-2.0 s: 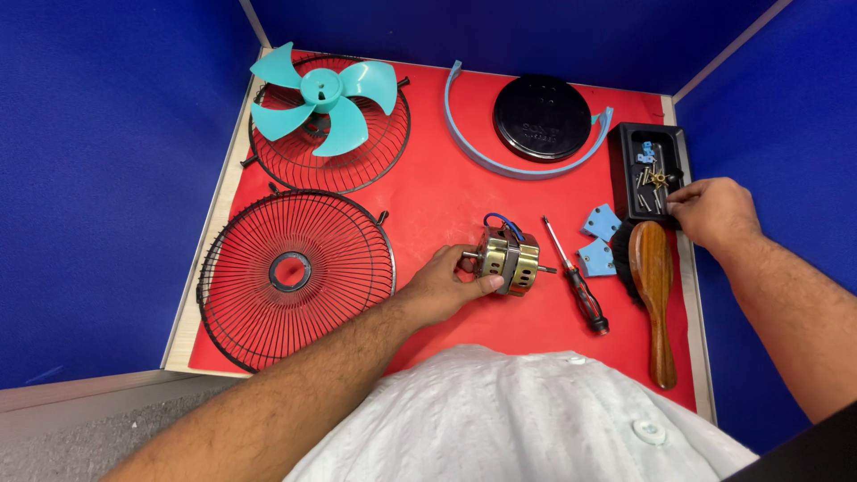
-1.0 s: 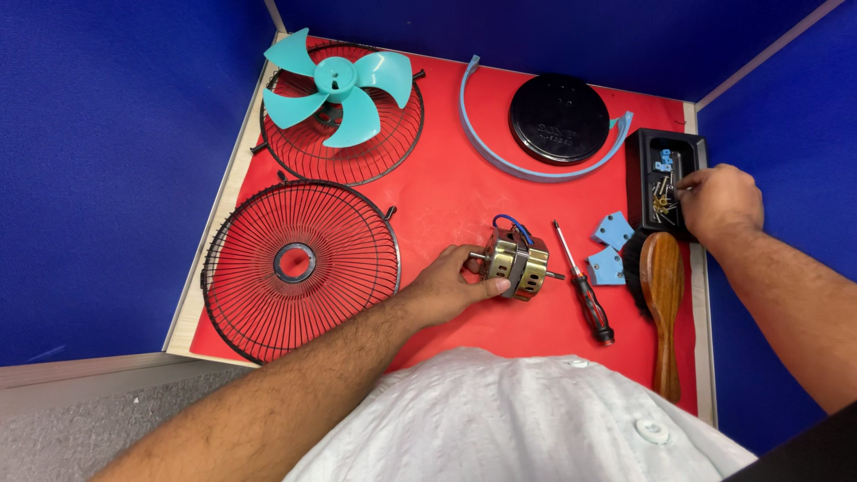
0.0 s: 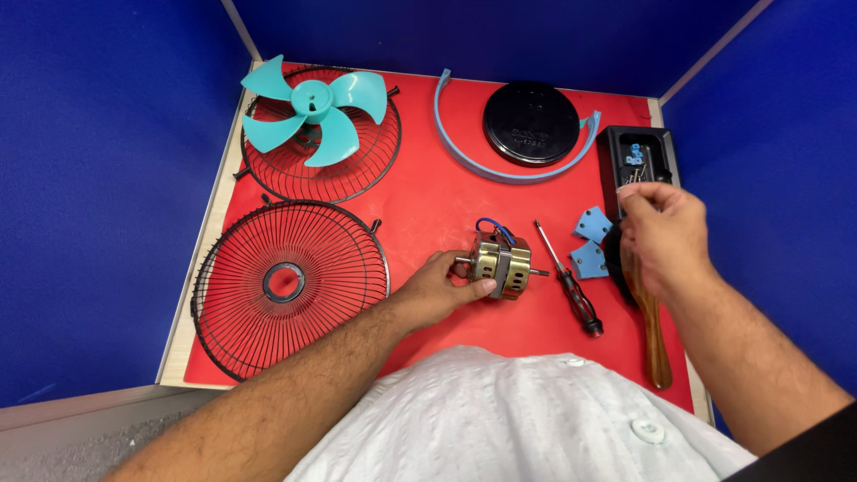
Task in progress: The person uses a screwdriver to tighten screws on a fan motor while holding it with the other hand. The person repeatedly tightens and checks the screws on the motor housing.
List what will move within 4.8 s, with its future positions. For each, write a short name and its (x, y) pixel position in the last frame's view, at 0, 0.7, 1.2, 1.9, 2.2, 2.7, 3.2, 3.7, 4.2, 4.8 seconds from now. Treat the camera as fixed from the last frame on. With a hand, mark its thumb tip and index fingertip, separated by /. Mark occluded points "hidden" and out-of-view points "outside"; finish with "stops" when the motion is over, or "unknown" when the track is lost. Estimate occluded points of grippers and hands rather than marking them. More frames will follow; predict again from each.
brass fan motor with blue wires: (502, 265) (518, 259) (518, 259) (518, 259) (518, 259) (518, 259) (514, 259) (514, 263) (518, 264) (523, 268)
long silver screw: (627, 193) (540, 225) (522, 241) (541, 234) (544, 229) (551, 245) (516, 244) (514, 248) stops
small silver nut: hidden (536, 220) (519, 242) (496, 209) (503, 215) (481, 248) hidden hidden hidden hidden
left hand: (492, 286)/(469, 262) (490, 234)/(495, 213) (516, 248)/(521, 233) (485, 213)/(498, 218) (489, 217)/(501, 221) (473, 245)/(474, 240) (496, 240)/(498, 220) (488, 237)/(493, 216) (501, 246)/(509, 217) (499, 248)/(511, 220)
right hand: (621, 193)/(619, 196) (548, 225)/(538, 232) (537, 241)/(523, 251) (551, 235)/(521, 231) (558, 229)/(530, 229) (554, 252)/(551, 242) (519, 255)/(527, 248) (516, 254)/(525, 255) (519, 258)/(527, 259) (521, 262)/(530, 263)

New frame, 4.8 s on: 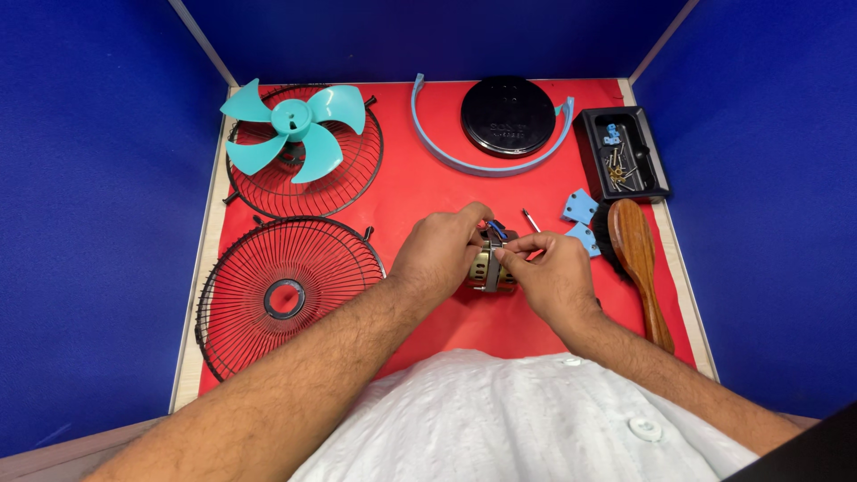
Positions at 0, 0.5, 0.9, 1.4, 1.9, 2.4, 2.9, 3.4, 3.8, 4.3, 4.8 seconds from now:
left hand: (476, 245)/(484, 217) (485, 246)/(488, 224) (478, 250)/(487, 221) (475, 249)/(480, 218) (473, 252)/(468, 231) (470, 246)/(464, 233) (464, 243)/(464, 228) (474, 246)/(464, 229) (474, 242)/(463, 236) (480, 246)/(467, 234) (471, 252)/(471, 235)

